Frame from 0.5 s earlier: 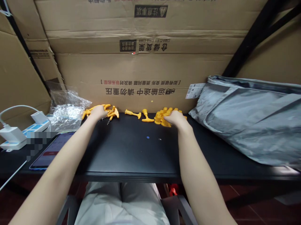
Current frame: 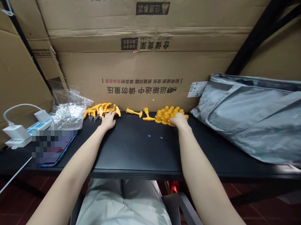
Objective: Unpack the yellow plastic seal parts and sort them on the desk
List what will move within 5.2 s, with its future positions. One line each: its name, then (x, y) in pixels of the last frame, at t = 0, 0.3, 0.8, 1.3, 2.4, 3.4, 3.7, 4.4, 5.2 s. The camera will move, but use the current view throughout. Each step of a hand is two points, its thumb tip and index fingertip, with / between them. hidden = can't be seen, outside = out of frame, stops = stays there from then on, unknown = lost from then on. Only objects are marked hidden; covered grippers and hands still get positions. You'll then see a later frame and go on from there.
yellow T-handle corkscrew: (149, 118) (149, 118) (144, 119) hidden hidden (124, 116) (122, 114) stops
yellow flared plastic sleeve: (146, 111) (146, 111) (146, 111) (146, 110) hidden (129, 114) (130, 113) (131, 115) (131, 116)
yellow T-handle corkscrew: hidden (102, 115) (109, 104) (108, 107) hidden hidden hidden hidden hidden
left hand: (114, 120)/(116, 113) (112, 119)/(115, 115) (113, 105)/(112, 107) (113, 105)/(112, 109) (117, 119)/(119, 119) (126, 118)/(127, 112) (122, 117)/(122, 111) (121, 118)/(122, 114) (121, 120)/(123, 114)

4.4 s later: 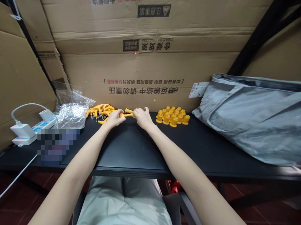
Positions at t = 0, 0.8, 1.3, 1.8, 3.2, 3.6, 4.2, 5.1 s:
yellow T-handle corkscrew: (123, 116) (123, 116) (123, 117) (123, 115) (117, 109) (113, 104) hidden hidden
yellow flared plastic sleeve: (132, 115) (132, 116) (135, 115) (138, 113) hidden hidden hidden hidden
yellow T-handle corkscrew: (137, 113) (137, 113) (137, 113) (137, 113) (137, 113) (137, 113) (133, 113) (126, 114)
yellow flared plastic sleeve: (128, 111) (128, 111) (128, 111) (128, 111) (128, 111) (128, 111) (131, 112) (136, 108)
left hand: (123, 118)/(124, 113) (123, 120)/(124, 114) (124, 119)/(124, 115) (121, 118)/(122, 115) (117, 114)/(120, 109) (113, 110)/(118, 104) (113, 112)/(115, 111) (130, 119)/(129, 115)
right hand: (135, 115)/(131, 115) (135, 117)/(132, 117) (137, 113)/(134, 114) (139, 115)/(139, 113) unknown

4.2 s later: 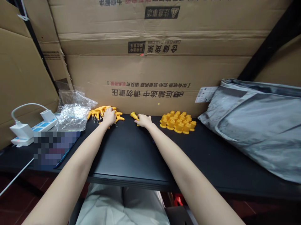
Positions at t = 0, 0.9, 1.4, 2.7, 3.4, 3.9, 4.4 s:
yellow T-handle corkscrew: (136, 118) (130, 119) (125, 118) (127, 121) (128, 122) (126, 119) (124, 118)
yellow flared plastic sleeve: (134, 116) (141, 113) (136, 116) (136, 121) (140, 122) (159, 119) (170, 130)
left hand: (115, 114)/(117, 113) (132, 123)/(131, 118) (124, 118)/(125, 114) (124, 121)/(126, 117) (127, 123)/(128, 119) (122, 122)/(123, 119) (119, 119)/(120, 116)
right hand: (136, 120)/(137, 118) (133, 116)/(133, 115) (138, 111)/(139, 119) (138, 122)/(136, 120) (140, 123)/(138, 121) (156, 121)/(160, 119) (160, 119)/(165, 118)

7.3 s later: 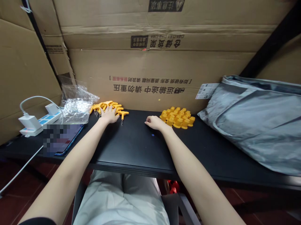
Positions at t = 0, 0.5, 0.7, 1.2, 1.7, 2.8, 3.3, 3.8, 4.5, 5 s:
yellow T-handle corkscrew: (123, 114) (123, 114) (123, 114) (123, 114) (126, 115) (128, 120) (127, 120) (127, 119) (127, 116) (127, 116)
yellow flared plastic sleeve: hidden hidden hidden hidden hidden (151, 118) (145, 119) (145, 118) (140, 116) (139, 116)
left hand: (119, 115)/(116, 109) (116, 118)/(117, 113) (116, 117)/(117, 114) (119, 113)/(124, 111) (124, 114)/(130, 114) (125, 121)/(128, 120) (125, 122)/(126, 119) (125, 121)/(126, 118) (125, 119)/(127, 115) (125, 118)/(127, 115)
right hand: (145, 123)/(146, 123) (145, 123)/(145, 122) (145, 123)/(145, 122) (145, 123)/(145, 122) (151, 115)/(152, 117) (147, 122)/(150, 119) (150, 121)/(145, 118) (147, 120)/(143, 118) (140, 119)/(136, 113) (141, 114)/(141, 116)

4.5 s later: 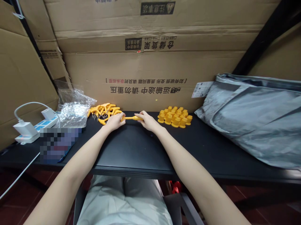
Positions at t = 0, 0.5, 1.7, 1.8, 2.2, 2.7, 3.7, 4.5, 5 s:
right hand: (138, 120)/(134, 114) (139, 116)/(139, 117) (140, 114)/(139, 117) (139, 117)/(140, 116) (140, 110)/(141, 121) (139, 119)/(138, 115) (139, 119)/(138, 113) (138, 116)/(137, 117) (138, 117)/(138, 116)

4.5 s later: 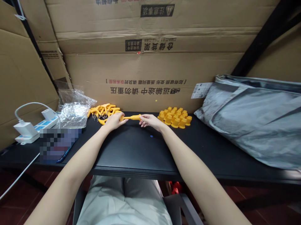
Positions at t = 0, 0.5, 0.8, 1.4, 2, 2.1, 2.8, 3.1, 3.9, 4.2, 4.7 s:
yellow T-handle corkscrew: (125, 117) (125, 118) (125, 118) (125, 118) (125, 118) (125, 118) (125, 116) (141, 112) (152, 113) stops
yellow flared plastic sleeve: (136, 117) (136, 117) (136, 118) (136, 117) (137, 118) (137, 118) (138, 116) (151, 112) (154, 118) hidden hidden
left hand: (127, 120)/(125, 117) (127, 120)/(125, 117) (127, 120)/(125, 117) (127, 122)/(125, 117) (126, 122)/(125, 116) (126, 122)/(126, 116) (126, 122)/(127, 112) (124, 120)/(125, 110) (124, 121)/(126, 114) (123, 121)/(125, 117) (115, 120)/(117, 117)
right hand: (138, 117)/(137, 118) (138, 118)/(138, 116) (138, 116)/(137, 118) (139, 116)/(138, 118) (139, 114)/(139, 119) (139, 114)/(139, 119) (141, 112)/(140, 116) (147, 112)/(150, 111) (154, 119)/(155, 116) (155, 119)/(156, 116) (155, 116)/(157, 113)

